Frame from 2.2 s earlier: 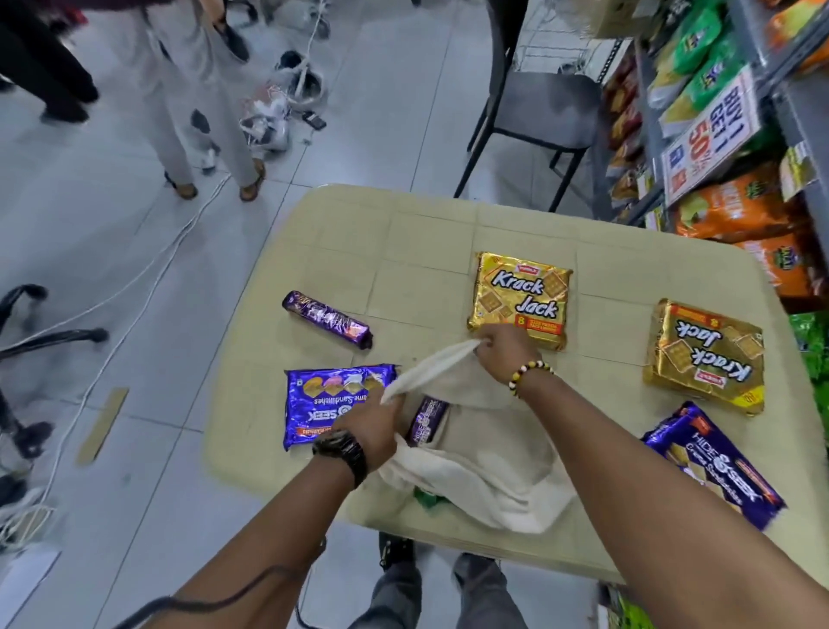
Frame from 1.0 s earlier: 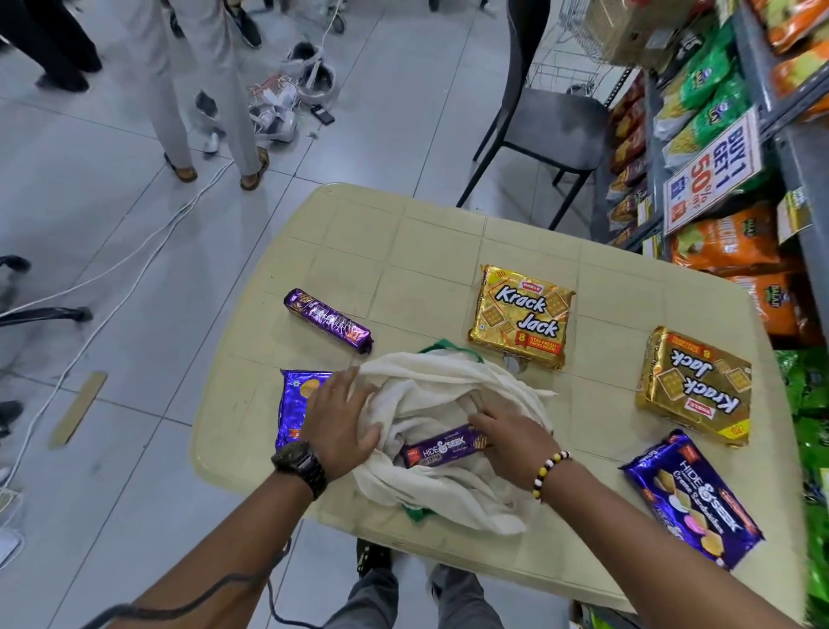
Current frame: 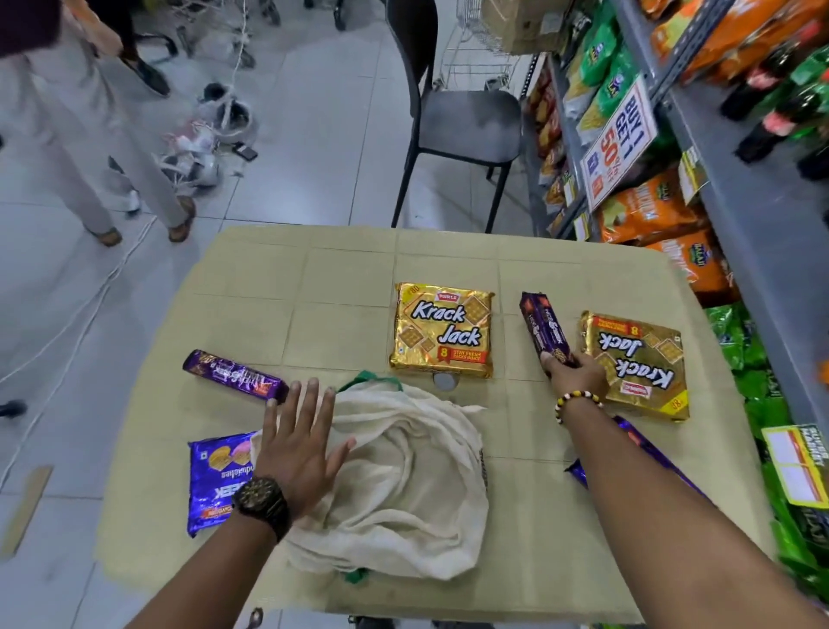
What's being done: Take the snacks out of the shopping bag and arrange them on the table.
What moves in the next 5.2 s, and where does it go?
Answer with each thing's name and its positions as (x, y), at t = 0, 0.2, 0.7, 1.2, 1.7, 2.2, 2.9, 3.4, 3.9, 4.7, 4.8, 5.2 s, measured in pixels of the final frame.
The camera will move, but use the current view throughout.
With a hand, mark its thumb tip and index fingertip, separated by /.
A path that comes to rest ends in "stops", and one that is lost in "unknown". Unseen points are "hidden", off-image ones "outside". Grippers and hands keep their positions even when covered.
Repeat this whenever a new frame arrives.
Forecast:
cream cloth bag with green handles: (392, 477) (391, 477) (379, 476) (435, 473) (480, 480) (491, 466) stops
slim purple Hide & Seek pack: (234, 376) (234, 376) (234, 376) (234, 376) (234, 376) (234, 376) (234, 376) (234, 376) (234, 376) (244, 366) (274, 351) (500, 307)
blue Hide & Seek creme sandwich pack: (641, 460) (641, 460) (641, 460) (641, 460) (641, 460) (641, 460) (686, 475) (353, 440) (274, 473) (297, 480) stops
left hand: (348, 439)/(325, 396) (342, 446)/(319, 403) (310, 467)/(255, 432) (370, 505)/(386, 455) (434, 505)/(433, 463) (706, 430)/(673, 434) (693, 422)/(682, 438) (286, 412)/(310, 440) (177, 461)/(208, 494) (197, 333)/(211, 359) (229, 320)/(238, 342) (477, 259)/(471, 280)
right hand: (542, 356)/(555, 362) (535, 376)/(552, 372) (500, 436)/(514, 410) (538, 463)/(525, 438) (562, 485)/(567, 441) (737, 530)/(715, 553) (774, 485)/(746, 485) (381, 435)/(376, 444) (244, 463)/(278, 465) (265, 345)/(262, 377) (303, 334)/(297, 366) (539, 329)/(530, 335)

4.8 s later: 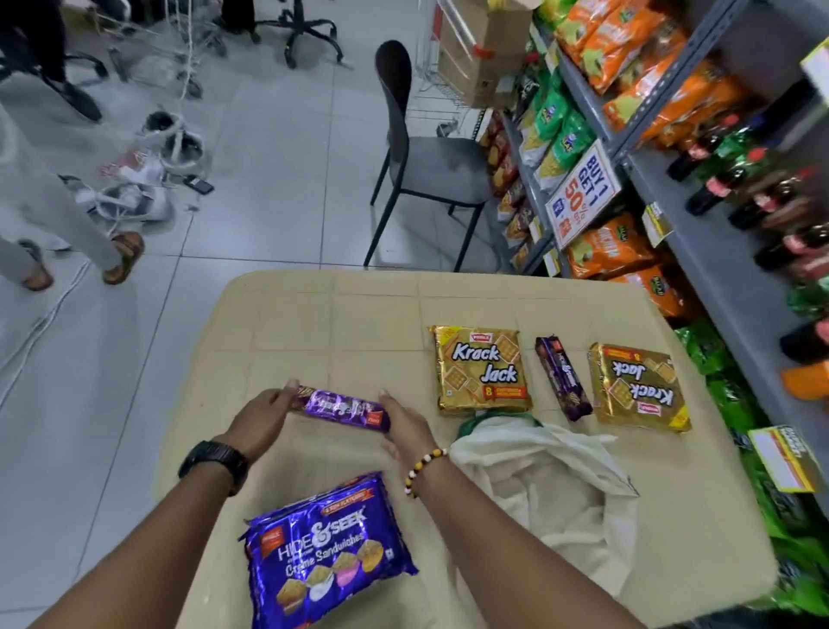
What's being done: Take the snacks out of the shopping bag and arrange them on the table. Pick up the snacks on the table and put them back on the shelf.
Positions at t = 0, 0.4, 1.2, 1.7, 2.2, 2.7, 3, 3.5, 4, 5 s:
slim purple Hide & Seek pack: (341, 409) (554, 351) (578, 374) (576, 354) stops
gold Krackjack biscuit pack: (639, 385) (639, 385) (639, 385) (640, 386) (672, 366) (524, 331) (492, 365) (489, 368) (542, 334) hidden
gold Krackjack biscuit pack: (481, 368) (481, 368) (481, 368) (481, 368) (481, 368) (481, 368) (483, 372) (487, 379) (537, 357) hidden
left hand: (296, 381)/(301, 403) (539, 308)/(525, 326) (590, 321)/(563, 335) (660, 335)/(614, 332) (693, 331)/(662, 343) (522, 294)/(493, 312) (497, 324)/(472, 348) (458, 342)/(475, 354) (518, 311)/(522, 326) unknown
right hand: (377, 389)/(373, 423) (598, 368)/(589, 373) (598, 398)/(595, 405) (687, 393)/(690, 393) (719, 355)/(706, 375) (583, 318)/(576, 335) (529, 352)/(532, 361) (542, 346)/(514, 359) (605, 333)/(579, 329) unknown

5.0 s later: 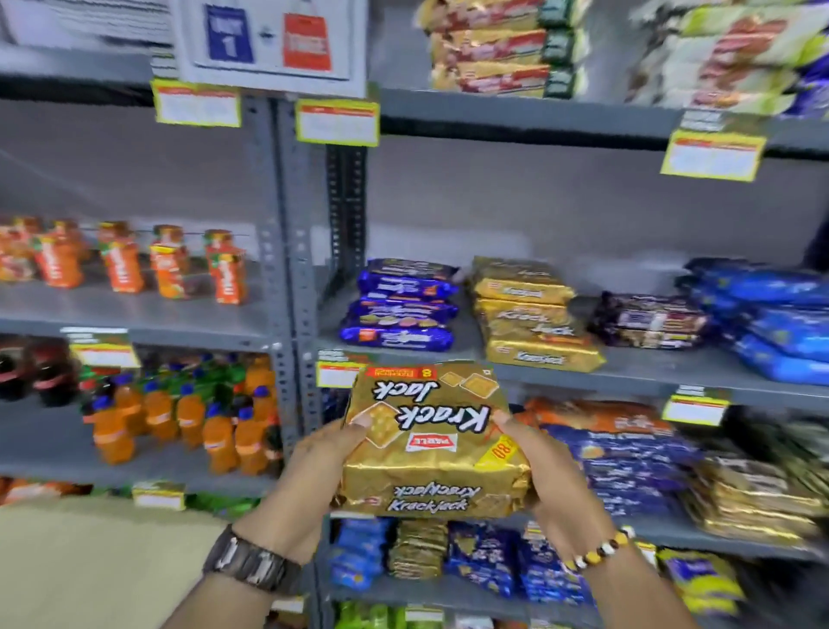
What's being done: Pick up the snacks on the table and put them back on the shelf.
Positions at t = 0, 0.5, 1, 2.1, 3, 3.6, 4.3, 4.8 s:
slim purple Hide & Seek pack: outside outside outside outside outside (153, 461) (715, 408) (706, 362)
slim purple Hide & Seek pack: outside outside outside outside outside (147, 431) (725, 379) (711, 341)
gold Krackjack biscuit pack: (430, 421) (550, 285) (545, 298) hidden hidden (514, 298) stops
gold Krackjack biscuit pack: (430, 499) (545, 336) (542, 340) hidden hidden (517, 337) stops
left hand: (372, 418)/(387, 431) (511, 267)/(521, 283) (516, 275)/(500, 298) outside outside (77, 420)/(101, 453) (649, 385)/(651, 410) (653, 338)/(643, 354)
right hand: (492, 410)/(473, 423) (611, 271)/(594, 289) (598, 275)/(582, 299) (62, 555)/(47, 544) outside (196, 439)/(217, 424) (770, 387)/(762, 381) (737, 339)/(742, 344)

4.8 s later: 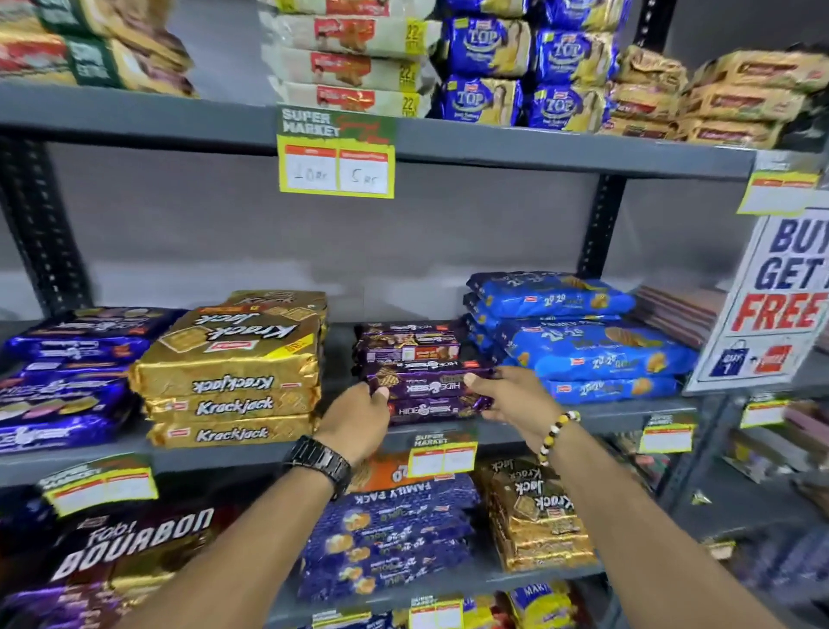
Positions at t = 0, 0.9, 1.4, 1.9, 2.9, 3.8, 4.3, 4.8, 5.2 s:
slim purple Hide & Seek pack: (430, 409) (423, 403) (413, 404) stops
slim purple Hide & Seek pack: (430, 384) (421, 376) (407, 378) stops
left hand: (380, 384)/(379, 403) (384, 392)/(359, 380) (200, 515)/(177, 466) unknown
right hand: (463, 376)/(470, 380) (459, 378)/(480, 364) (331, 437)/(342, 390) outside unknown

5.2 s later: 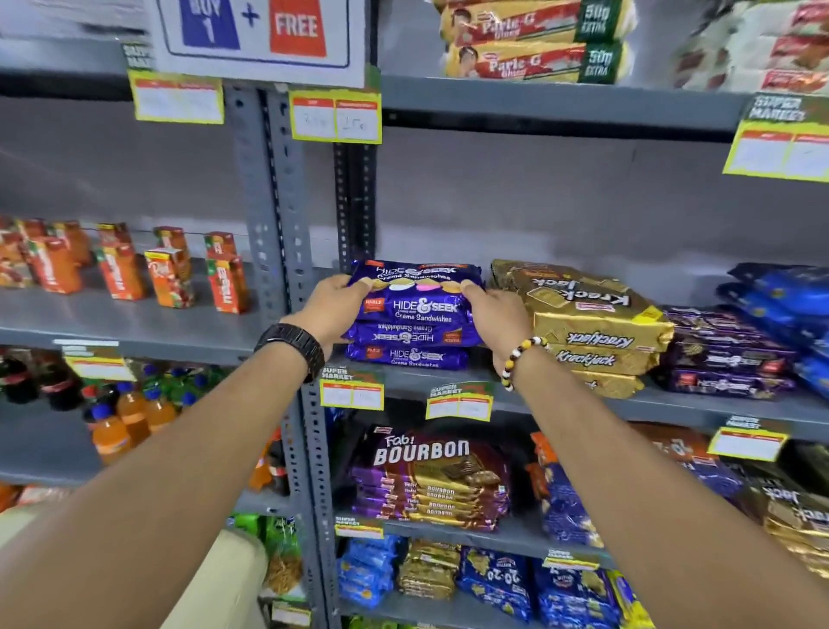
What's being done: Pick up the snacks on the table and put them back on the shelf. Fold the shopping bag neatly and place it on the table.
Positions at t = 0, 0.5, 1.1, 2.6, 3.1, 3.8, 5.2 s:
blue Hide & Seek creme sandwich pack: (414, 296) (414, 300) (401, 310) hidden hidden hidden hidden
left hand: (370, 276)/(373, 281) (368, 273)/(370, 287) (309, 374)/(289, 342) outside outside unknown
right hand: (458, 280)/(459, 313) (459, 284)/(458, 321) (374, 323)/(368, 303) outside outside outside outside

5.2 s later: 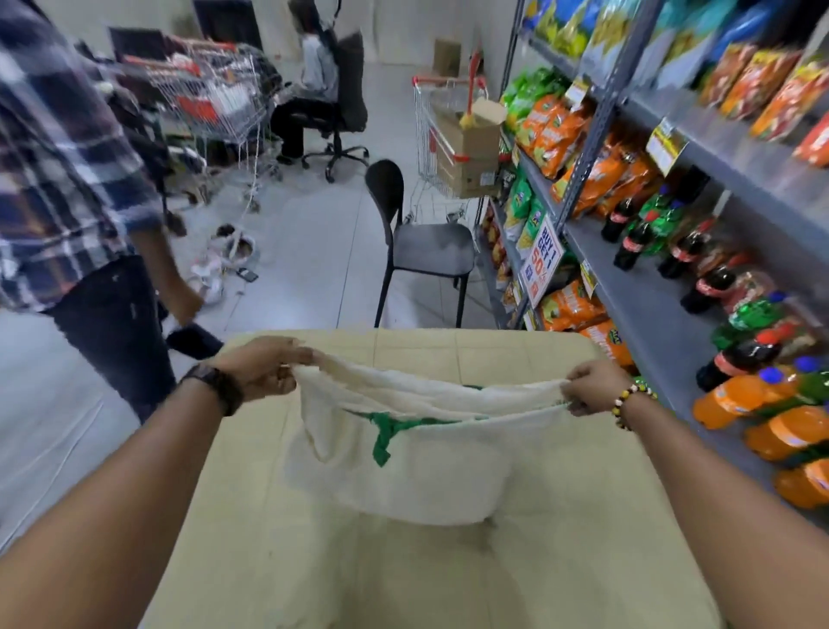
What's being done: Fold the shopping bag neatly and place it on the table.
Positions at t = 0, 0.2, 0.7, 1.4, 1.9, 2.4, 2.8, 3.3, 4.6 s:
cream cloth bag with green handles: (414, 441) (414, 378) (420, 320) (416, 338) (418, 329) (400, 470) (400, 531) (409, 463) (411, 467)
left hand: (317, 359)/(312, 358) (297, 293)/(292, 290) (270, 244)/(279, 245) (267, 243)/(284, 233) (250, 299)/(261, 261) (252, 539)/(266, 525) (246, 625)/outside (307, 417)/(305, 417) (328, 490)/(315, 501)
right hand: (568, 395)/(568, 399) (576, 294)/(572, 304) (578, 260)/(570, 267) (577, 250)/(566, 266) (601, 300)/(591, 275) (538, 565)/(532, 554) outside (537, 436)/(535, 432) (343, 412)/(343, 413)

